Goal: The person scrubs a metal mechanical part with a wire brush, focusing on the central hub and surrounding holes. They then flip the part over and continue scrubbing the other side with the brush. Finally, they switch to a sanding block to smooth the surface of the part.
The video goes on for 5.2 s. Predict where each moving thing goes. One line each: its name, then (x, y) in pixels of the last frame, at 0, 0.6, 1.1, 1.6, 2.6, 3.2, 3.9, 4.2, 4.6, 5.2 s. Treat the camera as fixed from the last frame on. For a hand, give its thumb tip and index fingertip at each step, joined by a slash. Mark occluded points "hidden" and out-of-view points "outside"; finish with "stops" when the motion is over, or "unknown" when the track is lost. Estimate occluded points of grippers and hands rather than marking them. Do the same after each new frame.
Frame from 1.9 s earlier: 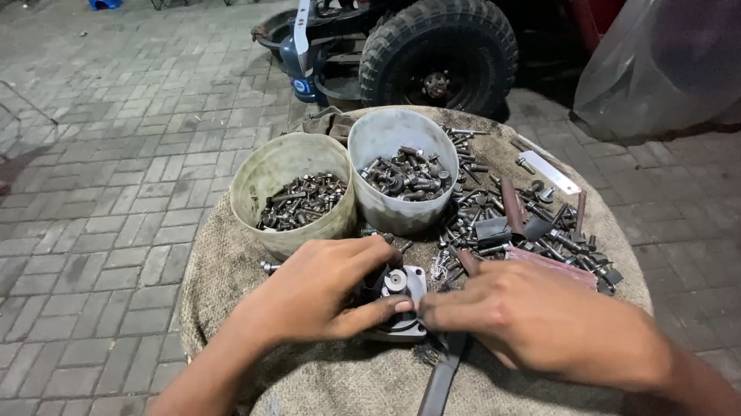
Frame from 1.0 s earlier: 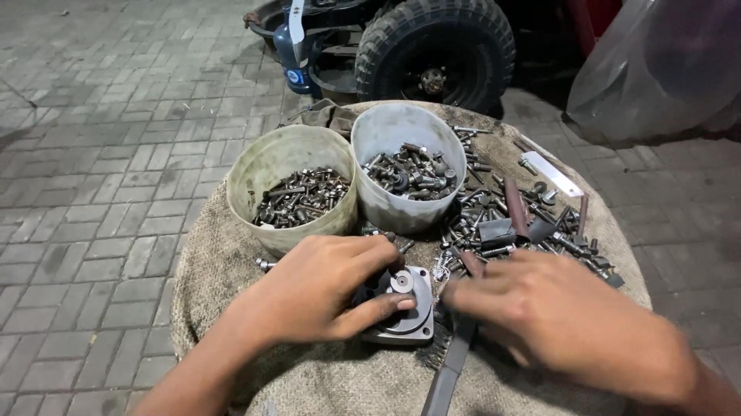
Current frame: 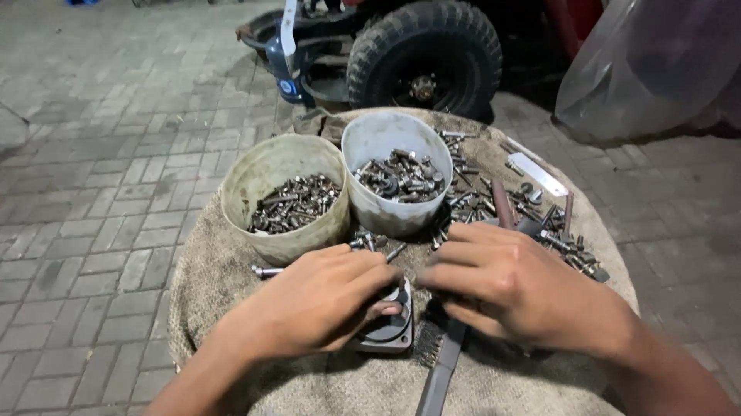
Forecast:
square metal pump head with central hub: (388, 320) (403, 327) (402, 327) (393, 326) (385, 332) (380, 329) (377, 322) stops
folded grey sandpaper piece: (421, 281) (424, 297) (418, 290) (412, 292) (405, 307) (403, 318) (404, 323) (398, 333) (404, 296) (400, 337)
left hand: (400, 313)/(394, 286) (408, 319)/(408, 290) (404, 315)/(403, 293) (395, 311)/(401, 287) (388, 326)/(373, 306) (382, 326)/(372, 297) (354, 284)/(362, 278) (357, 284)/(375, 269) (358, 283)/(375, 266) (357, 284)/(361, 284)
right hand: (430, 301)/(418, 279) (431, 318)/(423, 317) (430, 318)/(417, 308) (441, 310)/(412, 301) (419, 337)/(403, 331) (422, 335)/(401, 331) (436, 348)/(409, 347) (431, 355)/(400, 347) (436, 321)/(408, 312) (425, 371)/(401, 354)

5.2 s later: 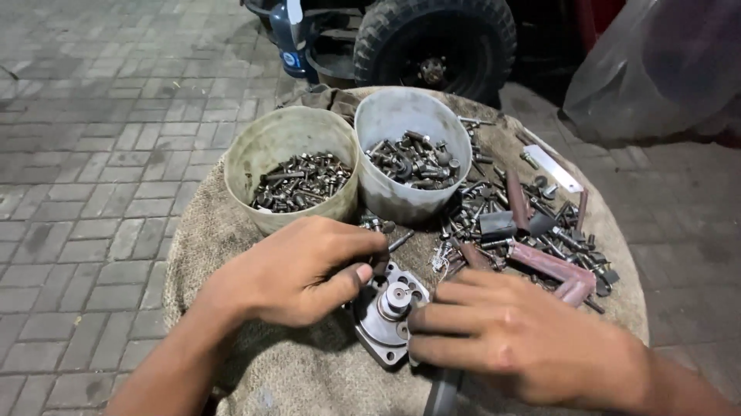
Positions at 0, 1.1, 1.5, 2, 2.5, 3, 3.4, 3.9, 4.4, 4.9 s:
square metal pump head with central hub: (391, 313) (397, 316) (396, 317) (395, 317) (396, 317) (395, 316) (395, 315) (399, 318) (397, 324) (386, 330)
folded grey sandpaper piece: (413, 329) (428, 286) (438, 303) (436, 299) (444, 326) (411, 281) (401, 270) (421, 288) (415, 288) (369, 282)
left hand: (374, 272)/(374, 271) (391, 273)/(361, 275) (410, 323)/(386, 274) (408, 323)/(379, 277) (410, 325)/(391, 276) (408, 322)/(385, 259) (409, 320)/(392, 247) (409, 324)/(399, 245) (402, 327)/(394, 251) (373, 236)/(402, 235)
right hand: (439, 367)/(413, 347) (448, 294)/(428, 292) (415, 307)/(407, 281) (410, 288)/(381, 279) (422, 314)/(386, 272) (391, 266)/(405, 280) (387, 267)/(405, 281) (394, 279)/(392, 283) (390, 284)/(383, 284) (349, 294)/(371, 293)

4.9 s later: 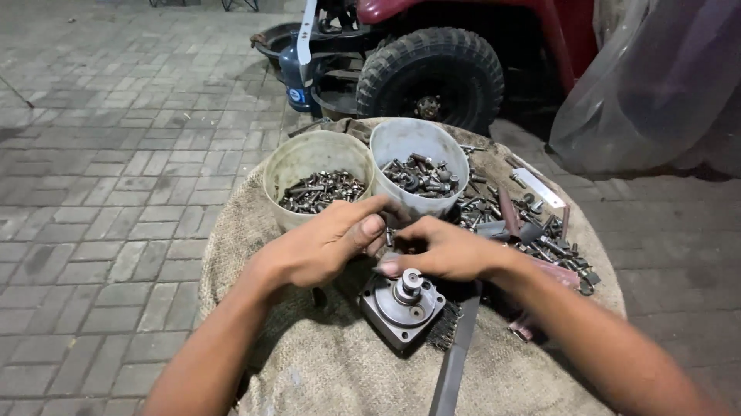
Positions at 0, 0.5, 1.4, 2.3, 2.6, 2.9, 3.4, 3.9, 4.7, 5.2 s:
folded grey sandpaper piece: (390, 261) (422, 269) hidden (454, 283) (459, 276) (457, 284) (455, 300) (443, 275) stops
left hand: (398, 213)/(417, 221) (398, 217)/(416, 224) (418, 276)/(411, 244) (423, 300)/(415, 257) (417, 300)/(419, 234) (423, 298)/(423, 256) (414, 292)/(422, 224) (415, 269)/(421, 240) stops
right hand: (375, 270)/(392, 272) (396, 260)/(393, 263) (446, 271)/(452, 272) (445, 297)/(453, 294) (444, 288)/(455, 291) (445, 303)/(458, 300) (444, 311)/(442, 312) (449, 279)/(439, 268) (459, 275)/(454, 278) (465, 271)/(462, 277)

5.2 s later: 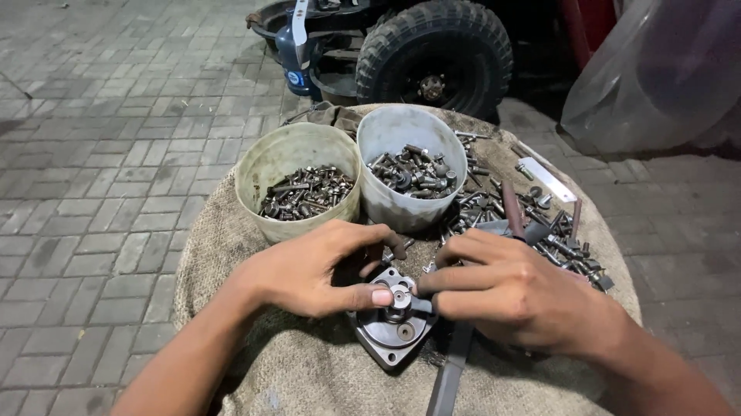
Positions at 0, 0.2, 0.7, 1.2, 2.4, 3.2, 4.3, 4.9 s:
folded grey sandpaper piece: (421, 305) (421, 310) (399, 304) (388, 293) (387, 292) hidden hidden hidden
left hand: (391, 299)/(405, 259) (388, 297)/(406, 258) (401, 327)/(416, 275) (399, 337)/(400, 293) (395, 334)/(391, 286) (405, 330)/(418, 280) (411, 326)/(386, 274) (414, 324)/(392, 273)
right hand: (450, 308)/(450, 306) (442, 312)/(436, 312) (385, 308)/(393, 283) (381, 299)/(399, 306) (378, 293)/(394, 298) (434, 235)/(432, 227) (415, 289)/(416, 292) (419, 291)/(414, 290)

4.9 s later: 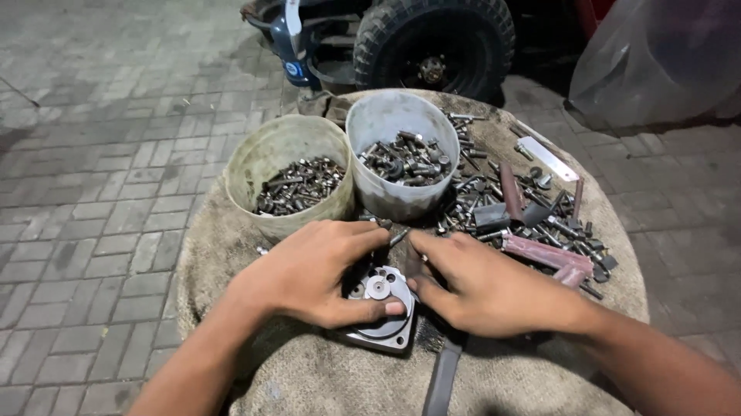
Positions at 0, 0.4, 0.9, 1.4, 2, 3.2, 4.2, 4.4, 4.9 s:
folded grey sandpaper piece: hidden hidden hidden (438, 260) (420, 280) (416, 279) (420, 299) (419, 299) (421, 321)
left hand: (403, 313)/(382, 262) (399, 315)/(370, 268) (396, 312)/(373, 264) (387, 304)/(365, 274) (384, 310)/(380, 272) (382, 314)/(381, 270) (383, 316)/(371, 272) (384, 316)/(368, 273) (382, 315)/(375, 272)
right hand: (410, 280)/(405, 279) (398, 273)/(415, 272) (401, 272)/(412, 267) (434, 275)/(445, 249) (408, 289)/(412, 283) (397, 290)/(397, 275) (404, 295)/(390, 278) (401, 293)/(384, 273) (408, 308)/(396, 300)

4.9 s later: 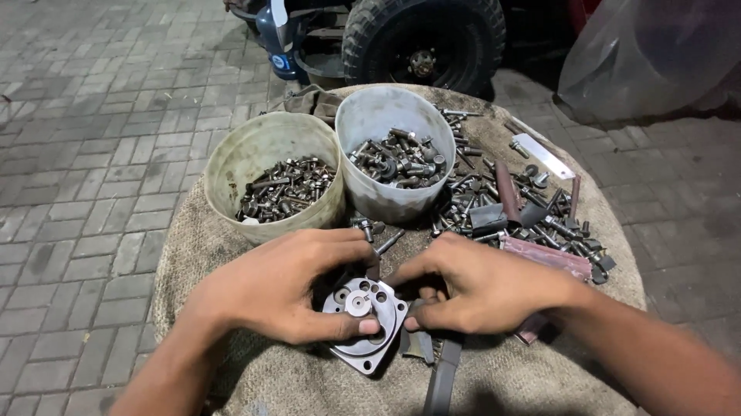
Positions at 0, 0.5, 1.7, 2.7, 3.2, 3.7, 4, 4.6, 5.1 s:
folded grey sandpaper piece: (418, 335) (425, 308) (414, 321) (426, 331) (418, 321) (416, 329) (417, 328) (411, 319) (418, 326)
left hand: (376, 334)/(368, 284) (374, 335)/(371, 279) (374, 335)/(366, 284) (378, 336)/(361, 286) (376, 336)/(367, 282) (374, 336)/(364, 286) (375, 335)/(358, 287) (375, 334)/(355, 290) (379, 334)/(365, 288)
right hand: (404, 322)/(390, 312) (406, 302)/(409, 294) (394, 298)/(402, 308) (398, 313)/(418, 321) (395, 297)/(402, 304) (391, 306)/(410, 305) (394, 302)/(398, 306) (389, 294)/(394, 298) (393, 300)/(402, 307)

